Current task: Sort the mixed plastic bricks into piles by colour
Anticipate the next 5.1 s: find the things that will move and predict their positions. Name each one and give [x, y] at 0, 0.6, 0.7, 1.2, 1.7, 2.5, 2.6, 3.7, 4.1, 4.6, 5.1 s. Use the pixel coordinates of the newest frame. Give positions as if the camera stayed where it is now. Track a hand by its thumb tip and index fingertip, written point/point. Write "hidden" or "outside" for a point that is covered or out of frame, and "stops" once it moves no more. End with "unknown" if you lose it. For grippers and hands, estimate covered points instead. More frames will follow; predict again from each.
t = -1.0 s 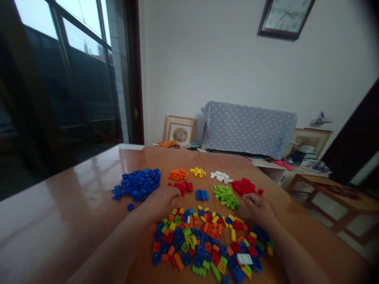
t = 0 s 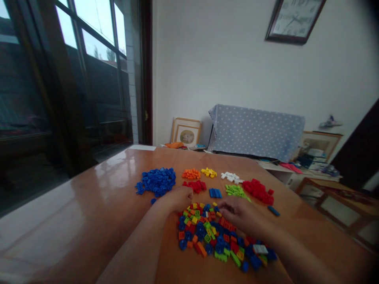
small green brick: [201, 206] [202, 208] [211, 205] [249, 197] [243, 195] hidden hidden hidden hidden hidden hidden
small green brick: hidden hidden hidden hidden hidden [192, 210] [192, 210] [234, 202] hidden hidden hidden
right hand: [224, 210]/[221, 212] [208, 212]/[206, 211] [217, 206]/[215, 205] [252, 199]/[252, 200] [245, 196]/[243, 197] [198, 213]/[195, 213] [198, 212]/[196, 213] [239, 199]/[241, 205] [236, 200]/[232, 202] [232, 200]/[229, 202] [200, 215]/[195, 215]

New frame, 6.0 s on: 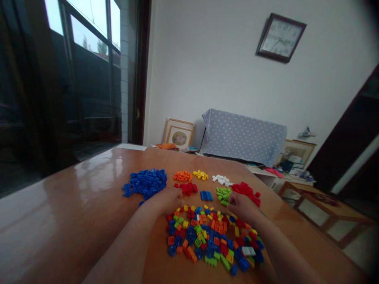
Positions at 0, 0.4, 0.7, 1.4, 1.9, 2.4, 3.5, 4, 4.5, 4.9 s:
small green brick: hidden hidden hidden hidden [179, 221] [218, 190] hidden hidden hidden hidden
right hand: [231, 208]/[231, 206] [236, 205]/[234, 204] [236, 204]/[233, 204] [187, 215]/[188, 218] [185, 219]/[183, 217] [219, 200]/[219, 203] [189, 215]/[187, 218] [190, 219]/[186, 219] [182, 217]/[188, 220] [194, 212]/[194, 215]

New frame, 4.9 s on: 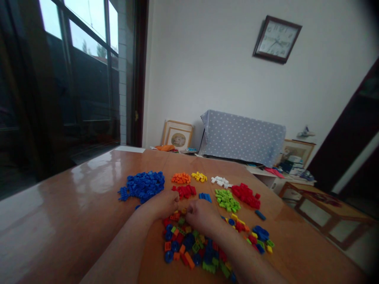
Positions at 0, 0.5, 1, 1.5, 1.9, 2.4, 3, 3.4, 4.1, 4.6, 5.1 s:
small green brick: hidden [180, 220] [184, 213] [220, 202] [222, 203] hidden hidden hidden hidden hidden hidden
small green brick: hidden hidden hidden hidden hidden hidden [176, 230] [178, 225] [176, 226] [226, 194] [236, 197]
left hand: [175, 205]/[177, 207] [175, 206]/[177, 207] [176, 205]/[177, 206] [177, 206]/[177, 208] [176, 206]/[177, 208] [175, 205]/[177, 208] [175, 205]/[177, 207] [177, 205]/[177, 207] [175, 205]/[177, 207] [177, 205]/[177, 207] [183, 197]/[182, 201]
right hand: [191, 216]/[192, 219] [184, 221]/[187, 222] [190, 213]/[192, 215] [223, 202]/[225, 206] [227, 203]/[226, 204] [208, 211]/[205, 212] [185, 228]/[183, 229] [186, 225]/[183, 225] [184, 227]/[183, 226] [226, 196]/[229, 200] [238, 200]/[237, 200]

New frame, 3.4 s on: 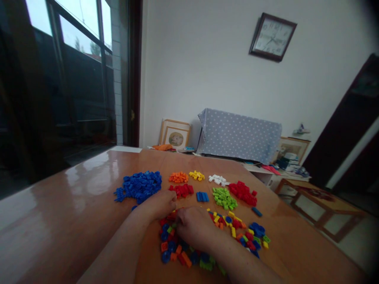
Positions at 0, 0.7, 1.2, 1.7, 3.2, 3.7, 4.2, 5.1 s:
small green brick: [175, 225] [173, 225] [223, 192] [233, 195] hidden hidden hidden hidden
left hand: [173, 205]/[174, 207] [172, 205]/[174, 207] [174, 205]/[174, 207] [180, 196]/[179, 201] [168, 218]/[169, 219] [167, 231]/[173, 230] [170, 228]/[174, 227] [176, 216]/[178, 215]
right hand: [183, 224]/[180, 225] [181, 226]/[180, 225] [223, 194]/[225, 198] [235, 198]/[234, 198] unknown

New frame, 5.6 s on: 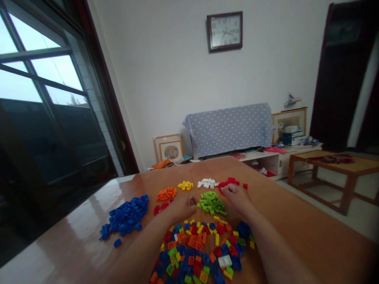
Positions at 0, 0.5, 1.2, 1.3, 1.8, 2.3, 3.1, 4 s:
small green brick: [198, 205] [204, 200] hidden hidden hidden hidden hidden hidden
small yellow brick: hidden hidden [199, 225] [199, 225] [199, 225] [197, 215] [181, 185] [185, 186]
left hand: [194, 210]/[197, 207] [201, 207]/[204, 201] [193, 225]/[197, 224] [192, 226]/[198, 226] [194, 226]/[199, 225] [196, 220]/[198, 216] [180, 189]/[182, 186] [184, 190]/[186, 188]
right hand: [223, 189]/[225, 195] [224, 188]/[225, 194] [222, 190]/[224, 197] [222, 191]/[223, 197] [219, 201]/[222, 206] [218, 199]/[221, 205] [215, 193]/[217, 200] [217, 192]/[218, 199]

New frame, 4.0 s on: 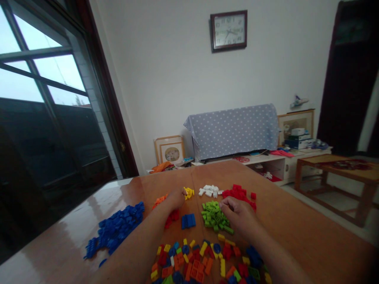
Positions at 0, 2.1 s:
left hand: [184, 198]/[186, 196] [234, 249]/[238, 242]

